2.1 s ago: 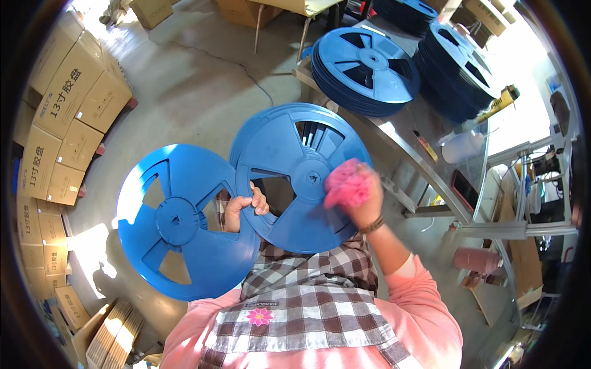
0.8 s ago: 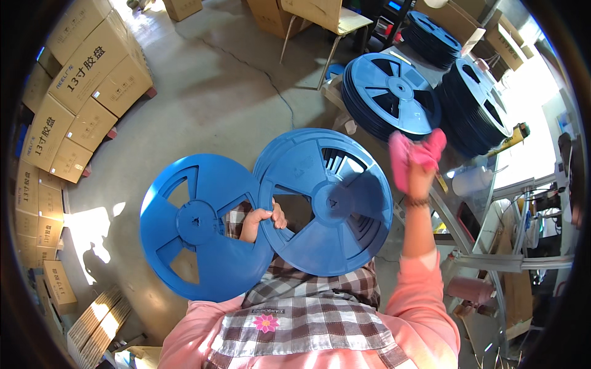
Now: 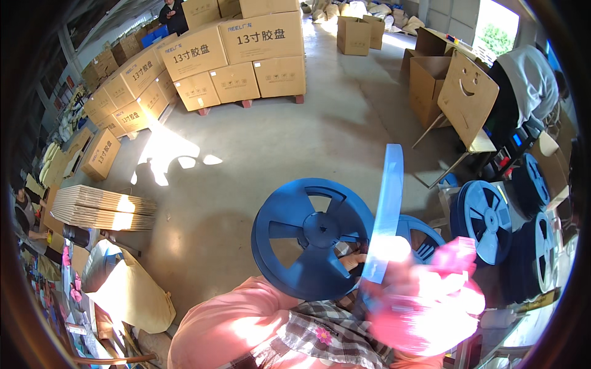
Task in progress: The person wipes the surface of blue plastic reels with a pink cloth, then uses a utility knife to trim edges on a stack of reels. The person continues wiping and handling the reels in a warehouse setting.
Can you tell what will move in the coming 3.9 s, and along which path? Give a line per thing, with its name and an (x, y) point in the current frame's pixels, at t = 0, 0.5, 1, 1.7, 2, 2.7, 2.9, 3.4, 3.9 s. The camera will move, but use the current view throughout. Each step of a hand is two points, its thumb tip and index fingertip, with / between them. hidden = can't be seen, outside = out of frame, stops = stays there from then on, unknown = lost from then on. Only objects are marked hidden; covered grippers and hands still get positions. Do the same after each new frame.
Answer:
pink cloth: (429, 304) (353, 304) (413, 251) (351, 303) (445, 241) (394, 260) (421, 215) (429, 320) (469, 318)
stack of blue plastic reels: (319, 232) (302, 236) (302, 233) (301, 232) (302, 233) (299, 234) (296, 235) (303, 234) (302, 232)
blue plastic reel: (386, 212) (298, 235) (298, 233) (297, 231) (298, 233) (295, 235) (293, 236) (300, 233) (300, 230)
blue plastic reel: (414, 242) (422, 266) (424, 267) (425, 264) (426, 260) (419, 249) (420, 253) (424, 260) (439, 252)
left hand: (371, 257)/(373, 257) (361, 250)/(365, 250) (361, 250)/(362, 250) (358, 249)/(362, 247) (362, 252)/(366, 250) (359, 257)/(366, 252) (358, 257)/(362, 252) (360, 256)/(364, 254) (360, 252)/(368, 250)
right hand: (420, 291)/(400, 277) (349, 306)/(361, 289) (405, 255)/(418, 243) (365, 301)/(370, 283) (445, 236)/(449, 239) (386, 262)/(400, 246) (417, 216)/(430, 209) (437, 312)/(434, 307) (482, 316)/(482, 303)

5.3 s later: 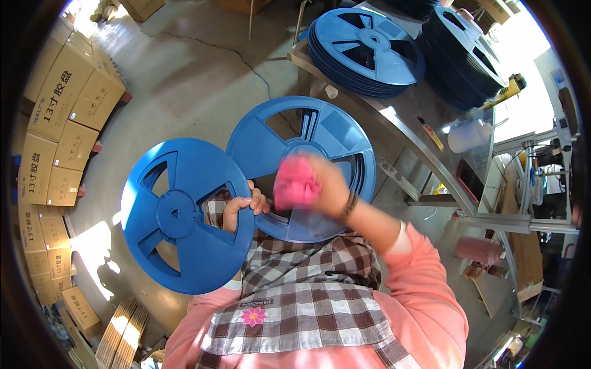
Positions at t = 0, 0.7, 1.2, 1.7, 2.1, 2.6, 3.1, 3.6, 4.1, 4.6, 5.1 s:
pink cloth: (296, 183) (291, 248) (294, 91) (336, 166) (283, 80) (395, 200) (389, 238) (340, 221) (350, 110) (318, 229) (280, 229)
stack of blue plastic reels: (179, 215) (179, 214) (178, 215) (179, 214) (178, 216) (181, 211) (192, 199) (196, 202) (179, 210) stops
blue plastic reel: (175, 214) (175, 213) (174, 213) (176, 212) (174, 215) (177, 208) (192, 194) hidden hidden hidden hidden
blue plastic reel: (304, 164) (304, 167) (302, 165) (301, 168) (303, 171) (320, 167) (268, 162) (195, 200) (177, 211) stops
left hand: (247, 201)/(252, 187) (244, 201)/(251, 182) (239, 205)/(248, 204) (238, 210)/(247, 205) (236, 211)/(246, 206) (247, 207)/(259, 200) (258, 195)/(267, 190) (267, 187)/(272, 186) (253, 197)/(252, 194) (249, 197)/(250, 194) (246, 195)/(247, 199)
right hand: (291, 191)/(289, 165) (295, 240)/(284, 227) (293, 91)/(301, 82) (320, 179)/(327, 155) (281, 81)/(286, 68) (403, 191)/(393, 178) (388, 166)/(347, 150) (331, 232)/(335, 207) (347, 107)/(354, 100) (318, 223)/(314, 207) (286, 224)/(281, 213)

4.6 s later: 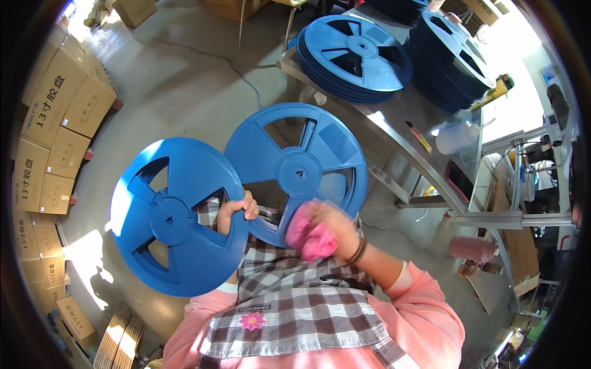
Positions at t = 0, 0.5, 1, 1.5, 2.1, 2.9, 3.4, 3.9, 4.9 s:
pink cloth: (310, 234) (273, 235) (307, 156) (285, 99) (273, 184) (354, 113) (410, 196) (213, 283) (272, 223)
blue plastic reel: (299, 173) (298, 174) (288, 173) (277, 175) (271, 178) (282, 182) (307, 173) (167, 242) (174, 232)
left hand: (242, 204)/(243, 201) (239, 202)/(240, 206) (234, 204)/(246, 204) (224, 212)/(245, 197) (225, 213)/(239, 211) (222, 217)/(242, 198) (236, 205)/(251, 196) (242, 202)/(254, 198) (239, 195)/(240, 202)
right hand: (311, 228)/(306, 212) (279, 230)/(274, 219) (302, 159)/(307, 143) (279, 99)/(291, 90) (269, 178)/(267, 160) (352, 110)/(358, 99) (416, 176)/(397, 160) (201, 272)/(196, 269) (280, 224)/(277, 203)

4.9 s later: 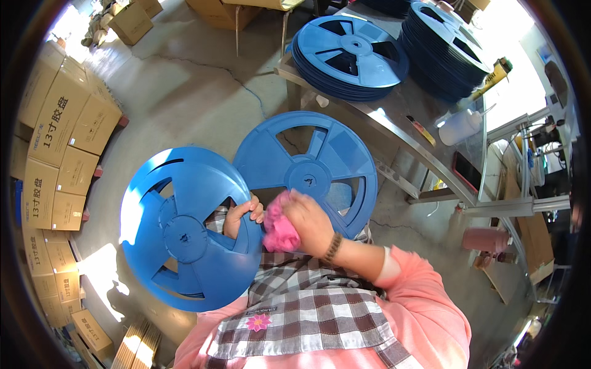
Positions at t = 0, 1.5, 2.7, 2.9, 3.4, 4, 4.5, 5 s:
pink cloth: (280, 226) (326, 121) (349, 106) (381, 192) (417, 192) (294, 246) (336, 116) (345, 211)
stack of blue plastic reels: (187, 235) (181, 237) (180, 236) (182, 238) (193, 224) (186, 216) (183, 210) (181, 218)
blue plastic reel: (184, 239) (178, 240) (178, 240) (179, 240) (193, 222) hidden hidden hidden
blue plastic reel: (308, 181) (304, 178) (304, 183) (310, 175) (287, 164) (184, 216) (181, 209) (178, 218)
left hand: (247, 201)/(249, 208) (235, 212)/(250, 204) (238, 211)/(246, 207) (237, 210)/(252, 202) (259, 206)/(268, 195) (249, 199)/(257, 199) (248, 202)/(254, 207) (242, 201)/(251, 204)
right hand: (288, 227)/(284, 206) (325, 120)/(333, 113) (337, 103)/(338, 95) (385, 178)/(371, 175) (316, 182)/(297, 185) (293, 255)/(290, 236) (339, 122)/(348, 117) (338, 218)/(344, 205)

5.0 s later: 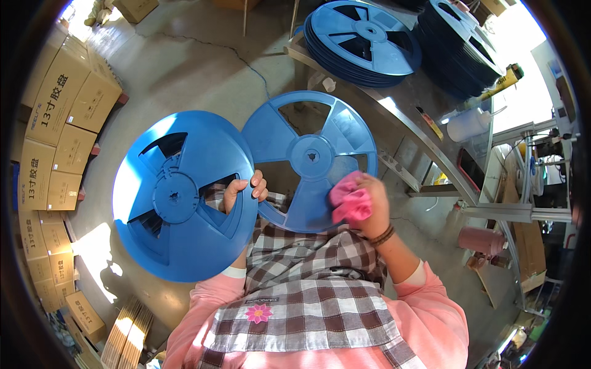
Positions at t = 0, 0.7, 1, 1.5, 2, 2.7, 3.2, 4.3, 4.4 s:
pink cloth: (350, 198) (276, 221) (373, 167) (291, 225) (298, 132) (266, 153) (265, 150) (417, 112) (405, 109)
stack of blue plastic reels: (178, 196) (178, 198) (178, 199) (174, 194) (163, 199) (160, 200) (161, 198) (193, 182) (259, 182)
stack of blue plastic reels: (311, 157) (310, 151) (307, 151) (307, 155) (308, 159) (311, 169) stops
left hand: (243, 182)/(252, 185) (244, 176)/(258, 166) (243, 179)/(257, 171) (236, 184)/(247, 170) (233, 187)/(254, 166) (231, 186)/(254, 172) (229, 187)/(250, 166) (254, 189)/(250, 171) (251, 182)/(240, 152)
right hand: (342, 205)/(349, 192) (284, 219)/(280, 205) (371, 164)/(378, 151) (292, 223)/(283, 211) (289, 136)/(294, 125) (260, 156)/(264, 137) (257, 154)/(257, 129) (429, 100)/(412, 97) (414, 96)/(415, 99)

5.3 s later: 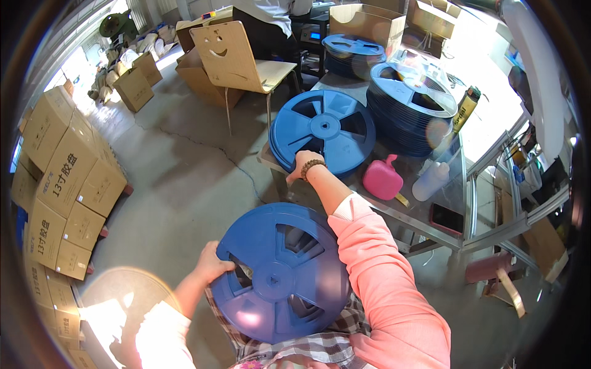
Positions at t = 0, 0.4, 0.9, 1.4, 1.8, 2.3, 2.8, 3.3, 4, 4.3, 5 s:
stack of blue plastic reels: (277, 277) (282, 273) (263, 167) (309, 129) (316, 133) stops
stack of blue plastic reels: (323, 130) (321, 133) (411, 84) (400, 210) (381, 232) (372, 218) (237, 237) (245, 261) (248, 267) (250, 269) (256, 270)
left hand: (231, 265)/(223, 247) (239, 272)/(237, 257) (234, 210)/(232, 213) (294, 154)/(283, 153) (292, 153)/(272, 157) (261, 152)/(257, 160) (204, 283)/(232, 264) (232, 298)/(243, 279) (227, 268)/(258, 270) (241, 279)/(266, 273) (289, 328)/(286, 307)
right hand: (290, 180)/(302, 167) (294, 167)/(297, 162) (449, 183)/(452, 161) (462, 289)/(460, 284) (435, 305)/(436, 299) (435, 305)/(432, 292) (233, 292)/(235, 276) (235, 314)/(239, 300) (254, 314)/(247, 303) (258, 315)/(251, 303) (299, 336)/(287, 318)

